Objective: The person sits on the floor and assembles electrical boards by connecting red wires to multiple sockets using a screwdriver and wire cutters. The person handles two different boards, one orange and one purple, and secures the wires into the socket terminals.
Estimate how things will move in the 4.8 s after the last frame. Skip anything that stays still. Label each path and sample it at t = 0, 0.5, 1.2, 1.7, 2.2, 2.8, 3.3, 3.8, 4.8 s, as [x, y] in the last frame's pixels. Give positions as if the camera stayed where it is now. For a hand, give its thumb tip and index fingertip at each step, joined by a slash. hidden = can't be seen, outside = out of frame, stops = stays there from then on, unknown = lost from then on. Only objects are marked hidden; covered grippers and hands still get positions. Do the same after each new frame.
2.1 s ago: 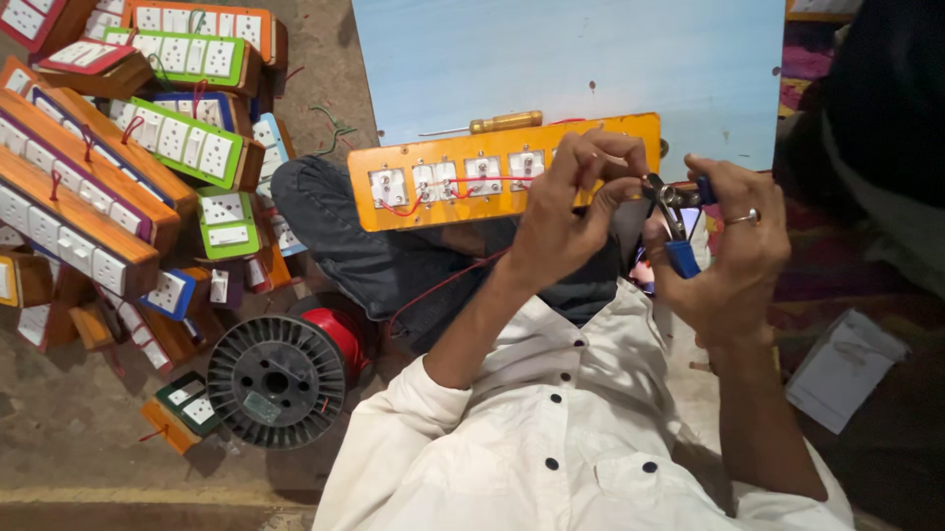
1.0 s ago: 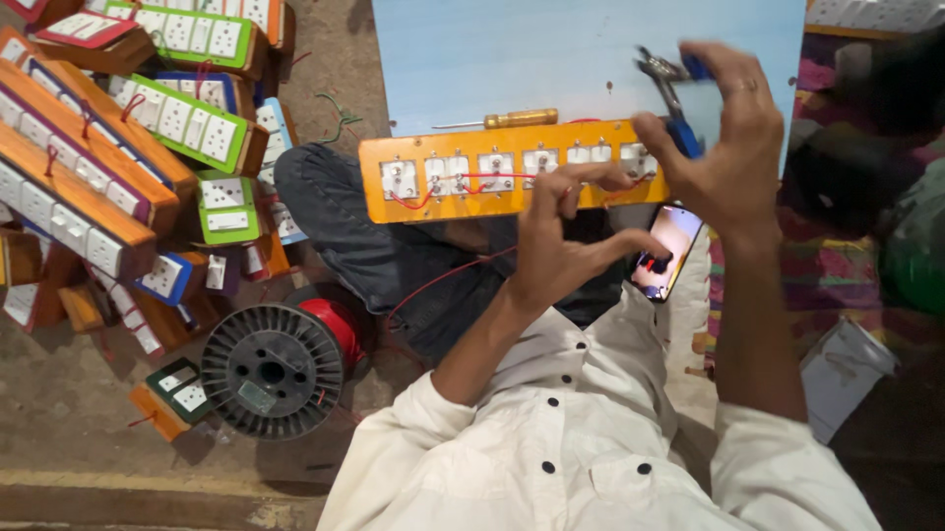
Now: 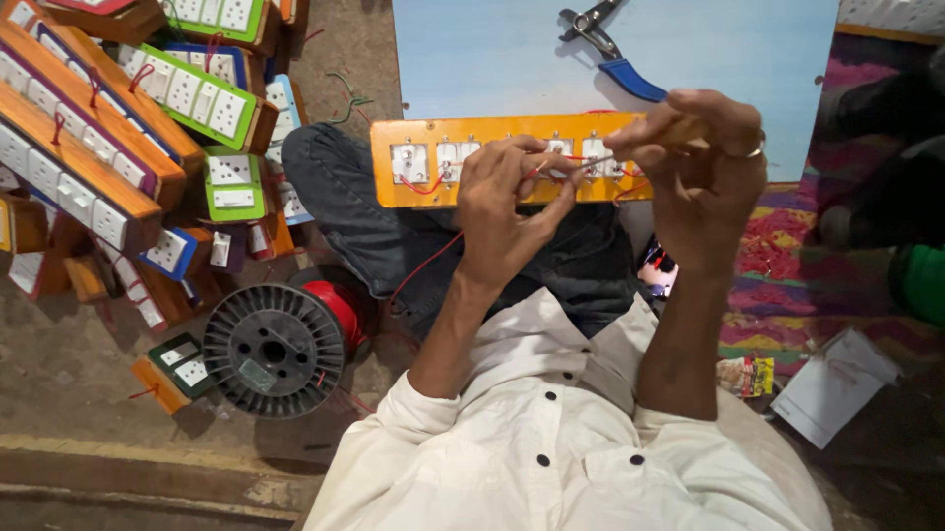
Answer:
yellow-handled screwdriver: [650, 143] [629, 180] [684, 198] [635, 226] [623, 212] [623, 214] [623, 211] [635, 192] [607, 180]
red wire: [436, 255] [435, 255] [429, 256] [427, 264] [434, 276] [436, 275] [439, 276] [438, 253] [441, 261]
left hand: [574, 176]/[558, 162] [567, 183]/[553, 169] [585, 167]/[539, 174] [515, 195]/[515, 180] [540, 194]/[541, 177] [544, 194]/[545, 178] [543, 207]/[561, 171] [551, 199]/[579, 159] [573, 185]/[571, 162]
right hand: [638, 145]/[675, 102] [570, 213]/[570, 195] [628, 222]/[651, 191] [584, 193]/[595, 180] [583, 180]/[596, 168] [586, 178]/[599, 165] [587, 175]/[599, 166] [586, 206]/[624, 142] [622, 192]/[618, 181]

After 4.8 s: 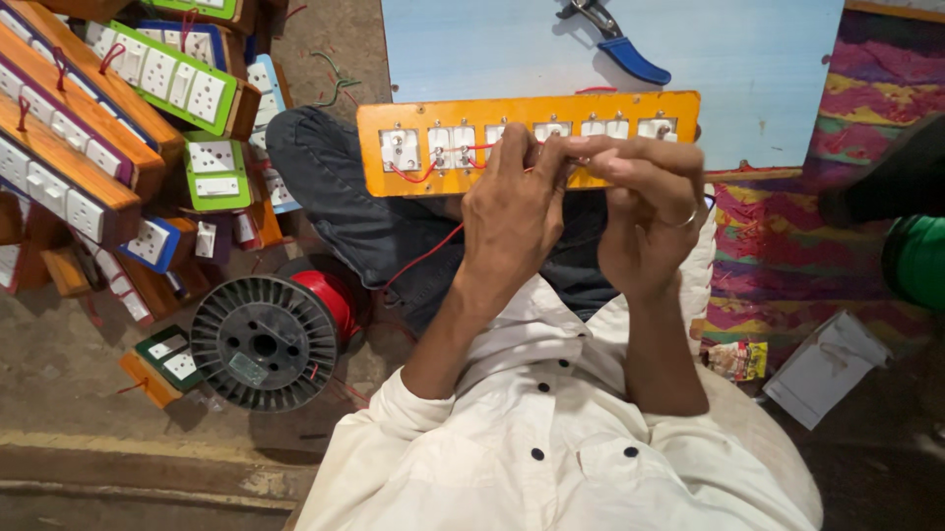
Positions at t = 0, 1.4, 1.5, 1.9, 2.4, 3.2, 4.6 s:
blue-handled wire cutters: [608, 27] [608, 27] [608, 27] [608, 27] [608, 27] [562, 227] [570, 262]
yellow-handled screwdriver: [602, 167] hidden hidden [588, 208] [516, 85] [484, 88] [484, 88]
red wire: [431, 251] [444, 242] [437, 240] [411, 250] [389, 262] [370, 268] [387, 281]
left hand: [568, 172]/[565, 147] [581, 193]/[575, 143] [597, 182]/[573, 134] [582, 180]/[592, 158] [500, 203]/[504, 177] [482, 183]/[469, 170] [532, 293]/[492, 279]
right hand: [618, 179]/[613, 167] [606, 184]/[591, 146] [611, 188]/[589, 151] [578, 194]/[606, 173] [587, 84]/[616, 44] [556, 260]/[537, 234] [542, 264]/[562, 238]

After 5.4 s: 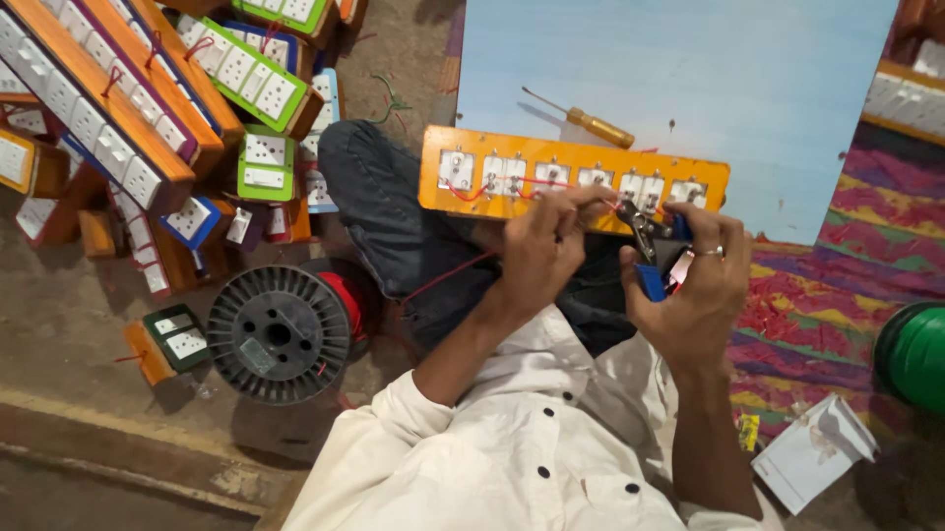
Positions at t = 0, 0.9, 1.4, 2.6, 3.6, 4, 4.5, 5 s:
blue-handled wire cutters: [648, 243] [646, 236] [684, 175] [653, 46] stops
yellow-handled screwdriver: [585, 121] [585, 121] [585, 121] [598, 172] [631, 218] [601, 242] [595, 245] [595, 237]
orange socket board being wired: [573, 183] [573, 183] [573, 183] [559, 177] [548, 179] [561, 183] stops
red wire: [461, 267] [440, 282] [445, 258] [417, 261] [417, 265] [426, 266] [427, 265] [421, 259]
left hand: [595, 201]/[583, 201] [619, 241]/[594, 200] [611, 229]/[544, 205] [546, 210]/[532, 189] [563, 182]/[517, 198] [514, 193]/[522, 192] [516, 194]/[526, 193] [518, 206]/[523, 186]
right hand: [630, 244]/[674, 205] [636, 253]/[652, 185] [650, 188]/[699, 140] [613, 179]/[619, 156] [597, 228]/[608, 204] [571, 202]/[582, 199] [567, 206]/[574, 200] [564, 200]/[572, 190]

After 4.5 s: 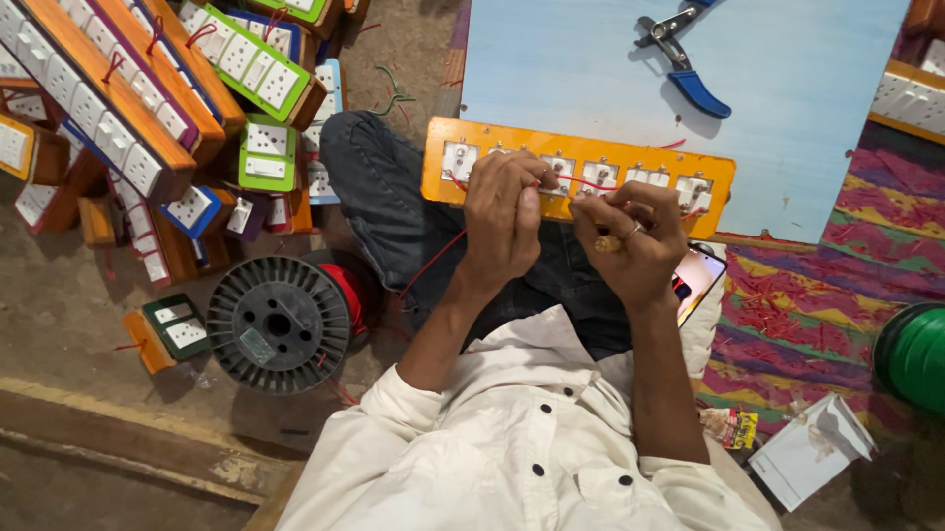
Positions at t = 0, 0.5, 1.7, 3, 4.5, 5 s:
yellow-handled screwdriver: [607, 242] [608, 234] [611, 235] hidden [604, 197] [602, 191]
left hand: [530, 188]/[539, 187] [530, 199]/[537, 180] [536, 210]/[552, 181] [577, 203]/[580, 181] [557, 192]/[583, 171] [551, 195]/[574, 176]
right hand: [579, 202]/[587, 196] [576, 196]/[586, 185] [578, 192]/[587, 182] [595, 205]/[624, 199] [583, 202]/[604, 162] [603, 189]/[600, 162]

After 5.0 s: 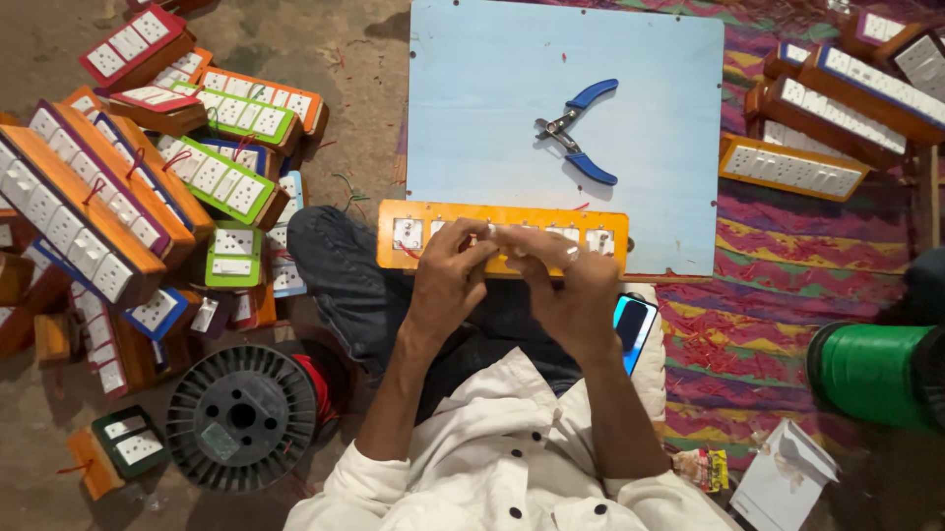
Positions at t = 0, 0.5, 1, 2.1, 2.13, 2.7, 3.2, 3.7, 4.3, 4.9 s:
blue-handled wire cutters: [570, 131] [570, 131] [630, 112] [426, 303] [420, 301] [425, 317] [462, 323] [493, 280] [520, 289] [481, 139]
yellow-handled screwdriver: [517, 251] [536, 178] [494, 199] [494, 199] [494, 199] [494, 199] [494, 199] [494, 199] [494, 199] [516, 201]
red wire: hidden hidden [473, 236] [384, 267] [383, 268] [400, 289] [433, 317] [474, 262] [440, 280] [365, 350]
left hand: [481, 262]/[496, 244] [496, 262]/[505, 245] [490, 282]/[485, 246] [386, 272]/[378, 267] [387, 272]/[379, 267] [409, 290]/[408, 281] [430, 282]/[393, 322] [476, 256]/[453, 266] [505, 266]/[462, 265] [418, 240]/[401, 236]
right hand: [515, 247]/[507, 225] [549, 184]/[572, 164] [597, 151]/[642, 93] [412, 313]/[416, 302] [411, 314]/[412, 297] [426, 329]/[428, 296] [449, 345]/[457, 320] [493, 288]/[512, 249] [512, 309]/[527, 286] [525, 202]/[528, 199]

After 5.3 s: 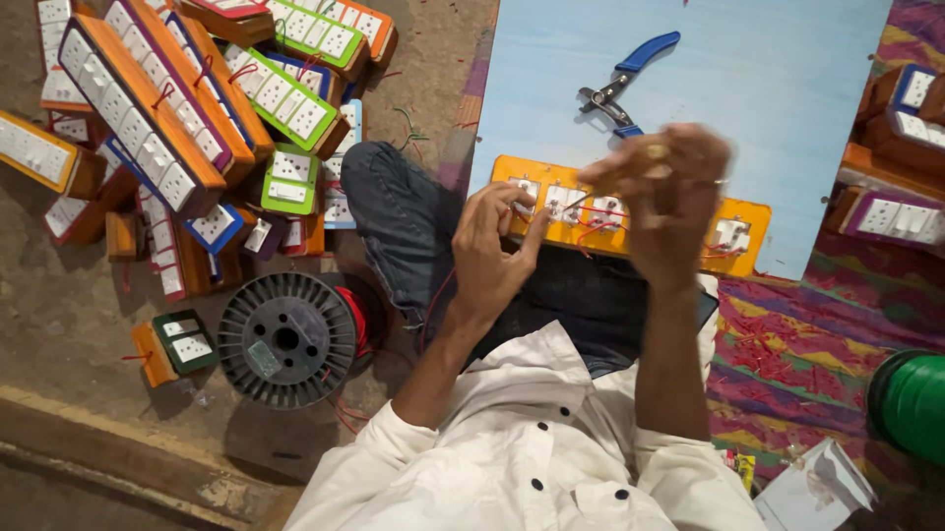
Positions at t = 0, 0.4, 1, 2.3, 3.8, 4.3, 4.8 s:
yellow-handled screwdriver: [628, 173] [569, 178] [680, 196] [584, 248] [584, 244] [580, 240] [568, 236]
red wire: [436, 298] [438, 300] hidden [434, 306] [534, 215] [534, 215] [440, 291]
left hand: [545, 211]/[522, 200] [540, 211]/[523, 196] [542, 213]/[522, 196] [518, 219]/[515, 208] [508, 222]/[525, 197] [514, 222]/[525, 199] [511, 215]/[521, 197]
right hand: [624, 180]/[667, 134] [558, 199]/[569, 169] [695, 194]/[679, 176] [552, 220]/[557, 207] [552, 214]/[558, 204] [551, 214]/[557, 205] [546, 208]/[553, 200]

